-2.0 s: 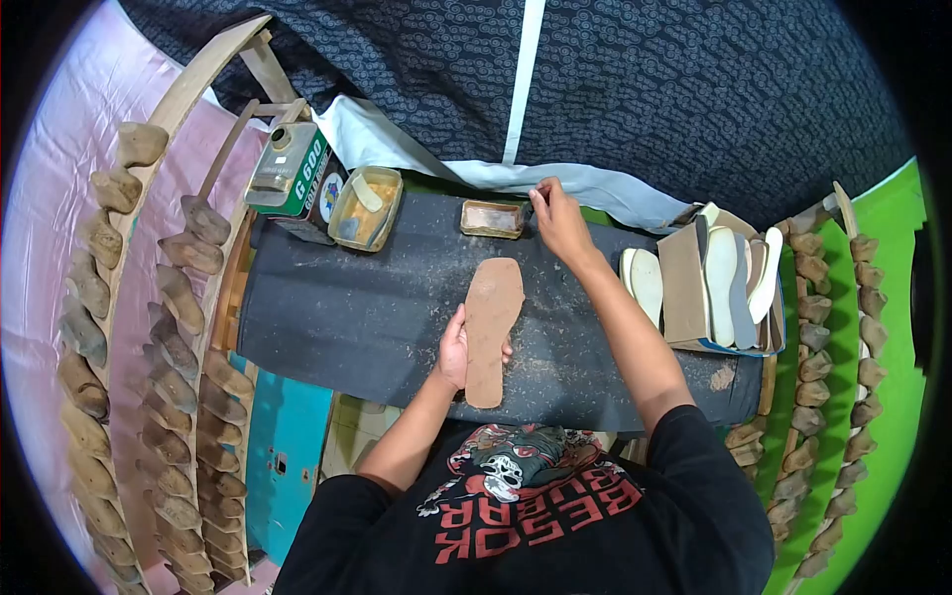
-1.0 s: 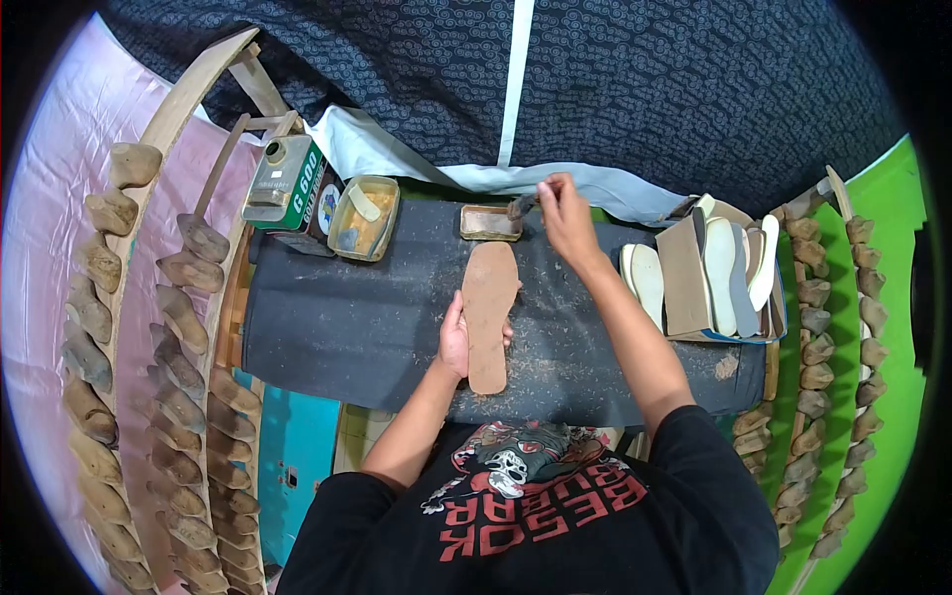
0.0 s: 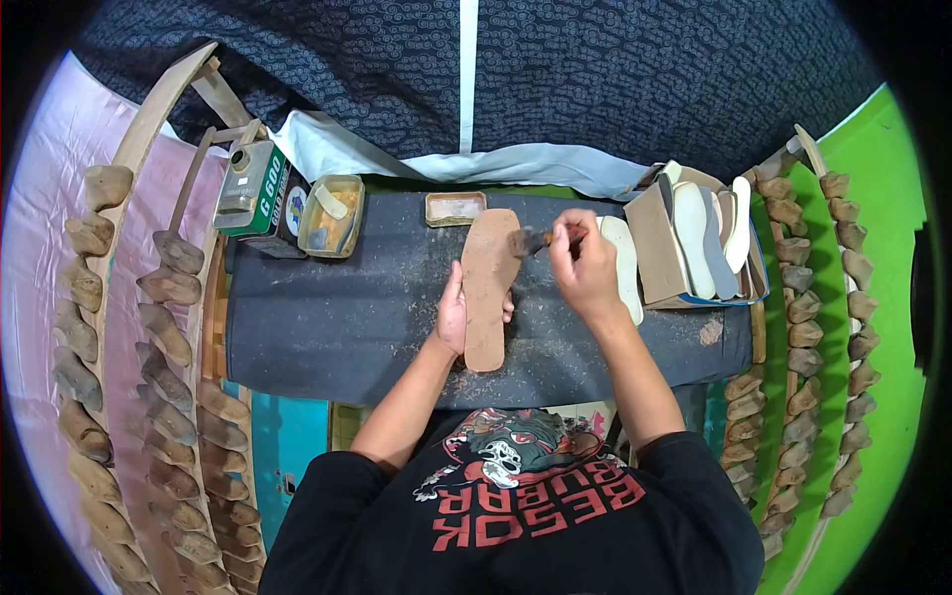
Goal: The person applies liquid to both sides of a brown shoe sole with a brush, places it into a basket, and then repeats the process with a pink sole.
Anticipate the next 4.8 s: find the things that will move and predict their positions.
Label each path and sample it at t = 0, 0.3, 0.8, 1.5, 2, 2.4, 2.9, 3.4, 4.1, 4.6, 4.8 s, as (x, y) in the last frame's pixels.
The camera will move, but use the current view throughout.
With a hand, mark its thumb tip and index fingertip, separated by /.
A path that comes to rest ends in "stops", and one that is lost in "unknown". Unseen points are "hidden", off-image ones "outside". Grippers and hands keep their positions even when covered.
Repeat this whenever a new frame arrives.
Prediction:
brush with orange-red handle: (541, 239) (517, 279) (515, 288) (518, 258) (500, 287) (502, 284) (515, 279) (515, 276) (538, 249) (562, 242) (548, 264)
right hand: (556, 233)/(561, 225) (521, 277)/(528, 268) (522, 283)/(529, 277) (530, 251)/(532, 247) (510, 275)/(515, 269) (521, 271)/(520, 269) (533, 263)/(535, 262) (532, 263)/(533, 261) (561, 238)/(564, 236) (584, 235)/(586, 233) (569, 257)/(573, 252)

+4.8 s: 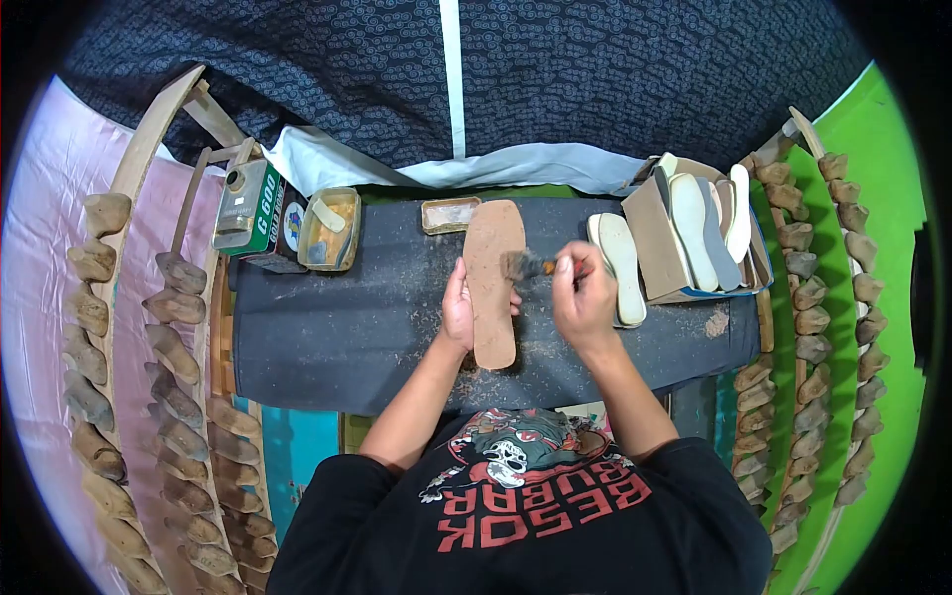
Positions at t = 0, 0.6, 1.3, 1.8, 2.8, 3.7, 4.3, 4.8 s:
brown shoe sole: (491, 283) (492, 291) (478, 305) (419, 322) (412, 310) (416, 311) (434, 285) (481, 262)
brush with orange-red handle: (541, 268) (542, 278) (564, 213) (472, 194) (465, 204) (467, 203) (513, 199) (526, 232)
left hand: (460, 260)/(508, 263) (458, 266)/(507, 268) (446, 282)/(495, 284) (386, 311)/(430, 302) (378, 297)/(422, 288) (384, 299)/(427, 289) (401, 271)/(443, 262) (447, 238)/(491, 235)
right hand: (562, 260)/(566, 254) (566, 263)/(569, 260) (585, 203)/(587, 202) (475, 185)/(482, 180) (458, 196)/(465, 194) (463, 192)/(466, 191) (545, 181)/(536, 185) (548, 222)/(549, 215)

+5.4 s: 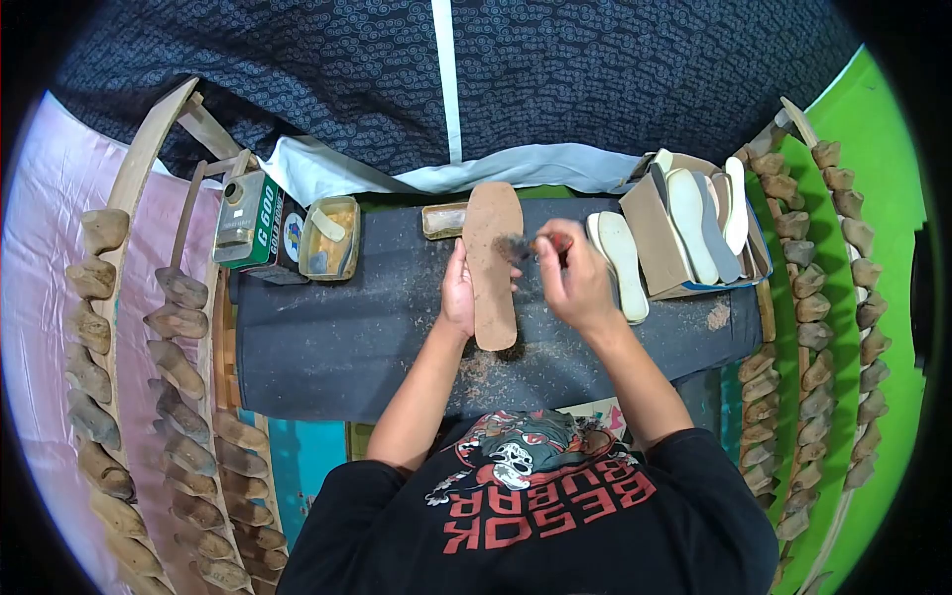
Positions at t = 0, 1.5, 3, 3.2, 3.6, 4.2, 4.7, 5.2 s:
brown shoe sole: (491, 265) (502, 273) (496, 272) (504, 271) (493, 264) (460, 292) (410, 316) (396, 313)
brush with orange-red handle: (531, 247) (540, 256) (521, 283) (527, 258) (538, 268) (531, 212) (471, 201) (466, 205)
left hand: (457, 242)/(500, 238) (465, 248)/(509, 241) (457, 250)/(497, 237) (466, 248)/(508, 238) (458, 244)/(496, 231) (429, 275)/(465, 265) (376, 309)/(406, 288) (362, 306)/(392, 285)
right hand: (540, 245)/(546, 234) (555, 246)/(558, 236) (541, 268)/(544, 259) (544, 252)/(547, 241) (555, 251)/(559, 246) (541, 216)/(544, 207) (471, 195)/(471, 186) (463, 197)/(467, 192)

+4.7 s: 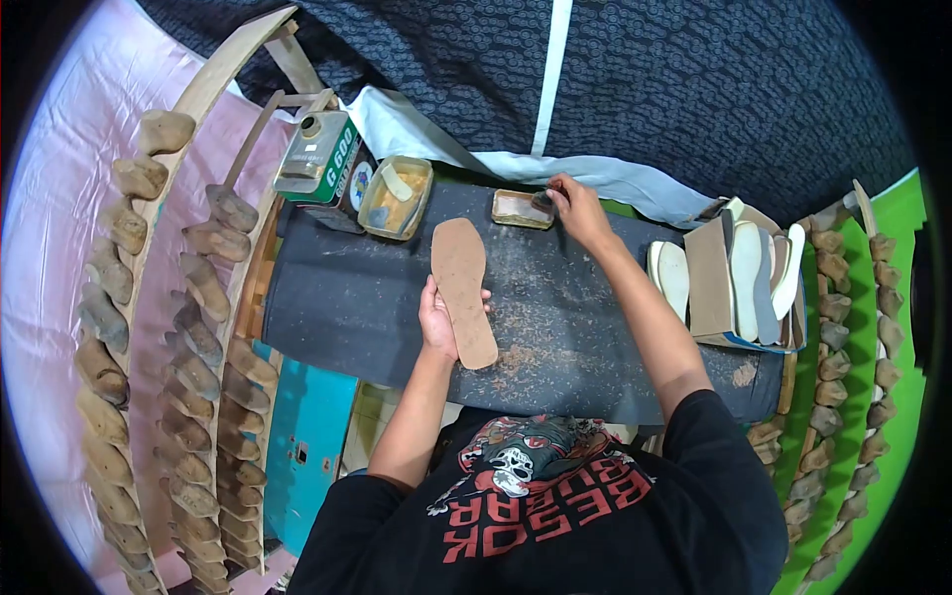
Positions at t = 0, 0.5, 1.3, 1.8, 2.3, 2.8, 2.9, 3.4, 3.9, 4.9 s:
brown shoe sole: (463, 293) (450, 286) (471, 271) (521, 238) (527, 240) (533, 239) (534, 239) (544, 239) (547, 239) (554, 236)
brush with orange-red handle: (550, 196) (544, 199) (568, 187) (569, 264) (563, 289) (556, 315) (562, 320) (565, 323) (572, 317) (576, 307)
left hand: (432, 277)/(466, 265) (418, 271)/(452, 258) (440, 253)/(477, 243) (482, 210)/(532, 210) (491, 210)/(540, 214) (498, 206)/(549, 216) (498, 206)/(548, 213) (506, 204)/(556, 210) (513, 205)/(562, 214) (519, 201)/(569, 211)
right hand: (551, 190)/(553, 182) (543, 191)/(547, 187) (590, 174)/(588, 176) (588, 256)/(593, 248) (576, 286)/(586, 271) (560, 339)/(559, 325) (565, 342)/(567, 330) (569, 332)/(574, 322) (581, 316)/(588, 307) (591, 296)/(600, 289)

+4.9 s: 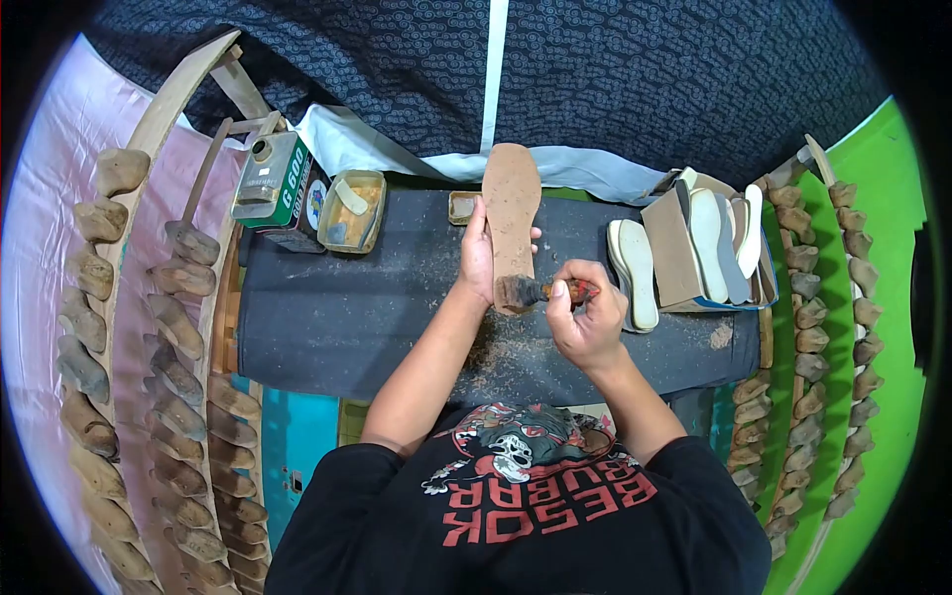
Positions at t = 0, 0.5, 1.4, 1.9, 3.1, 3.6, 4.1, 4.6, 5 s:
brown shoe sole: (512, 228) (515, 234) (528, 236) (539, 235) (523, 223) (518, 223) (525, 226) (532, 229) (540, 234)
brush with orange-red handle: (543, 292) (541, 291) (586, 245) (587, 254) (594, 295) (599, 284) (593, 277) (569, 274) (576, 266)
left hand: (474, 198)/(524, 202) (479, 206)/(527, 208) (490, 202)/(536, 196) (501, 200)/(546, 197) (486, 191)/(535, 192) (481, 191)/(532, 195) (487, 195)/(540, 203) (493, 195)/(547, 204) (505, 199)/(553, 206)
right hand: (556, 279)/(564, 270) (551, 281)/(557, 272) (602, 240)/(608, 232) (602, 248)/(609, 242) (610, 286)/(613, 280) (616, 276)/(621, 269) (609, 269)/(615, 261) (586, 264)/(593, 255) (593, 256)/(600, 250)

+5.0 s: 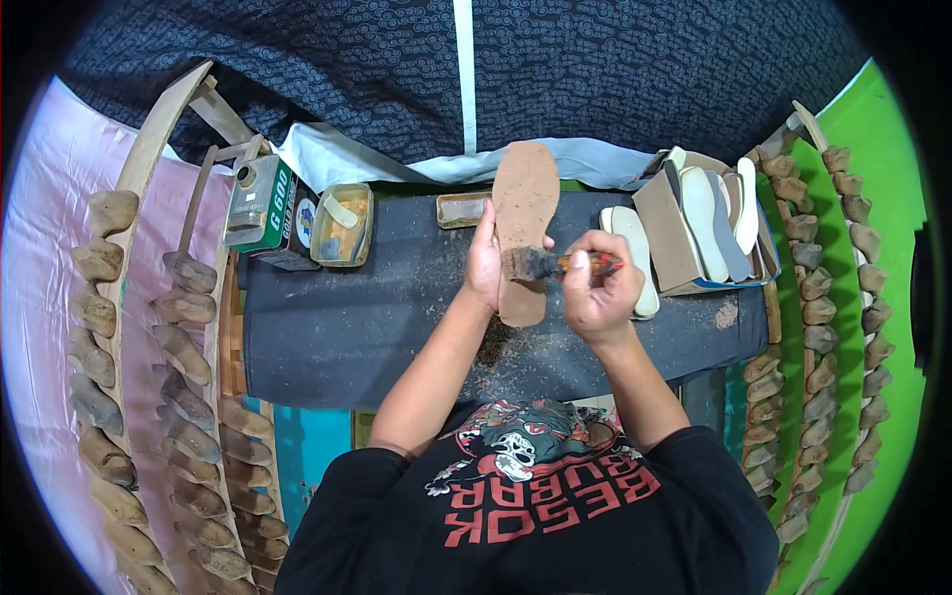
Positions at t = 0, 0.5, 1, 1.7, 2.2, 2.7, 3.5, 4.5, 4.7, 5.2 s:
brown shoe sole: (524, 232) (524, 243) (516, 255) (524, 259) (533, 271) (530, 272) (517, 260) (510, 270) (513, 273) (516, 281)
brush with orange-red handle: (558, 263) (569, 243) (589, 229) (557, 238) (608, 186) (557, 200) (595, 200) (585, 210) (573, 210) (567, 205)
left hand: (484, 200)/(534, 202) (485, 215)/(533, 211) (476, 228)/(528, 232) (486, 227)/(537, 230) (502, 240)/(551, 251) (500, 241)/(546, 248) (481, 234)/(533, 238) (470, 244)/(526, 256) (473, 247)/(528, 257) (471, 254)/(528, 260)
right hand: (575, 251)/(581, 244) (585, 231)/(591, 224) (606, 221)/(609, 213) (571, 233)/(577, 224) (623, 178)/(631, 170) (573, 195)/(581, 187) (611, 195)/(616, 187) (606, 197)/(608, 192) (596, 196)/(598, 193) (584, 195)/(588, 187)

